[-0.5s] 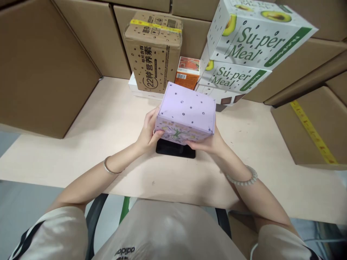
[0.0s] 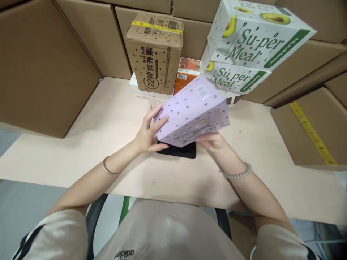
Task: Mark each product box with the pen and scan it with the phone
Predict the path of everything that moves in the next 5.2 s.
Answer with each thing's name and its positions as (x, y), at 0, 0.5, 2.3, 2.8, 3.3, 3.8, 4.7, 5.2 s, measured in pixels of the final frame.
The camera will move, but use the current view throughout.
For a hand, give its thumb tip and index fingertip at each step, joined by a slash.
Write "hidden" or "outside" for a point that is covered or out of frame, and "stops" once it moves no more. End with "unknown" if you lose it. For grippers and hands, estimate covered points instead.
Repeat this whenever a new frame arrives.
purple patterned box: (192, 113) (191, 119) (172, 119) (171, 120) (172, 126) stops
black pen: hidden hidden hidden hidden hidden (253, 100) (257, 96) (251, 90)
left hand: (169, 149)/(166, 121) (164, 152)/(167, 132) (152, 116)/(164, 118) (163, 142)/(149, 90) (161, 143)/(154, 96) (161, 143)/(156, 99) (159, 144)/(154, 102) (158, 150)/(154, 102)
right hand: (193, 138)/(191, 121) (197, 131)/(188, 123) (205, 122)/(180, 116) (183, 147)/(185, 105) (196, 130)/(193, 131) (214, 108)/(220, 119) (183, 125)/(202, 134) (186, 126)/(203, 130)

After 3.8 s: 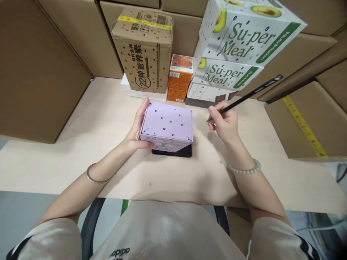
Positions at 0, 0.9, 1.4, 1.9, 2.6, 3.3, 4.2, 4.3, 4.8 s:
purple patterned box: (167, 126) (166, 125) (166, 125) (160, 114) (162, 115) (160, 112) stops
black pen: (245, 97) (250, 96) (245, 88) (193, 115) (188, 122) stops
black smartphone: (173, 151) (173, 151) (173, 151) (173, 151) (168, 148) (190, 153) (188, 137) (189, 137) (183, 142)
left hand: (155, 145)/(147, 100) (152, 145)/(146, 102) (152, 152)/(145, 102) (154, 137)/(141, 100) (158, 133)/(144, 97) (158, 133)/(140, 97) (156, 131)/(139, 98) stops
right hand: (207, 106)/(214, 117) (175, 126)/(195, 134) (178, 126)/(196, 130) (206, 125)/(202, 129) (184, 158)/(175, 140) (207, 166)/(187, 140) (185, 159)/(202, 123) (184, 159)/(203, 123) (184, 160)/(191, 127)

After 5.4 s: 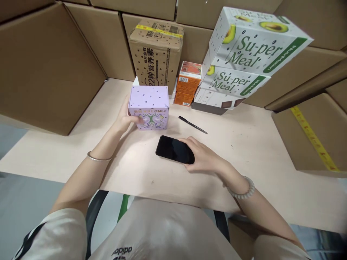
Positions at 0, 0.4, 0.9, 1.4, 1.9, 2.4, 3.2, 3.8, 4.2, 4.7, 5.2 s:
purple patterned box: (149, 108) (146, 106) (133, 108) (103, 97) (116, 81) (115, 76) (118, 76) stops
black smartphone: (175, 149) (174, 149) (173, 149) (170, 150) (168, 149) (164, 146) (171, 147) (171, 147) (171, 147) (173, 145) (176, 138)
white avocado Su-per Meal box: (258, 41) (258, 41) (258, 41) (258, 41) (258, 41) (258, 41) (257, 42) (226, 93) (197, 123) (211, 121) (212, 120)
left hand: (144, 120)/(139, 95) (140, 117)/(138, 98) (130, 125)/(120, 97) (124, 110)/(91, 83) (136, 99)/(109, 71) (136, 88)/(111, 71) (218, 80)/(217, 45) (208, 93)/(193, 92) (176, 126)/(179, 110) (167, 154)/(178, 145) unknown
right hand: (188, 164)/(174, 142) (183, 161)/(174, 143) (182, 162)/(174, 143) (181, 162)/(174, 143) (179, 160)/(173, 140) (175, 153)/(175, 136) (268, 62)/(278, 51) (253, 107)/(245, 105) (214, 134)/(212, 121) (233, 130)/(227, 113) (231, 128)/(225, 114)

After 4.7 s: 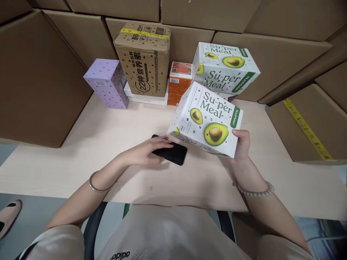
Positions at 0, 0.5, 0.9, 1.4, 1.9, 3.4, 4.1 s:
black smartphone: (169, 149) (171, 143) (173, 135) (177, 123) stops
white avocado Su-per Meal box: (206, 121) (206, 120) (198, 132) (190, 143) (181, 138) (196, 136) (184, 137)
right hand: (228, 129)/(221, 112) (225, 128)/(219, 113) (214, 140)/(214, 123) (203, 161)/(213, 129) (193, 151)/(195, 126) (210, 134)/(213, 120) (195, 143)/(201, 136)

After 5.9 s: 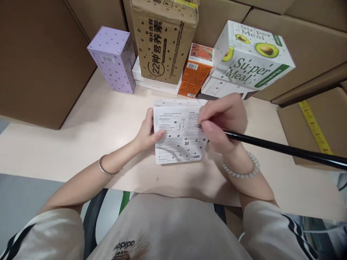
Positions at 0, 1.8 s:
white avocado Su-per Meal box: (181, 132) (168, 117)
left hand: (163, 132)/(163, 115) (152, 105)/(160, 102)

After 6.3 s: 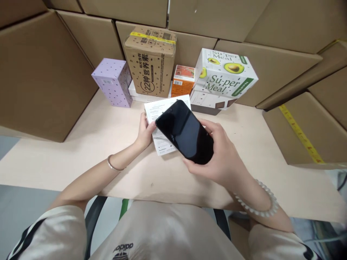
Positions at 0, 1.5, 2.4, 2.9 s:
black smartphone: (185, 132) (189, 145) (189, 145) (182, 138)
white avocado Su-per Meal box: (165, 123) (98, 99) (118, 116) (117, 115)
left hand: (155, 121)/(155, 113) (113, 116)/(76, 106) (127, 133)/(128, 117) (125, 130)/(131, 116)
right hand: (185, 156)/(195, 121) (190, 154)/(194, 138) (189, 154)/(193, 138) (184, 147)/(186, 132)

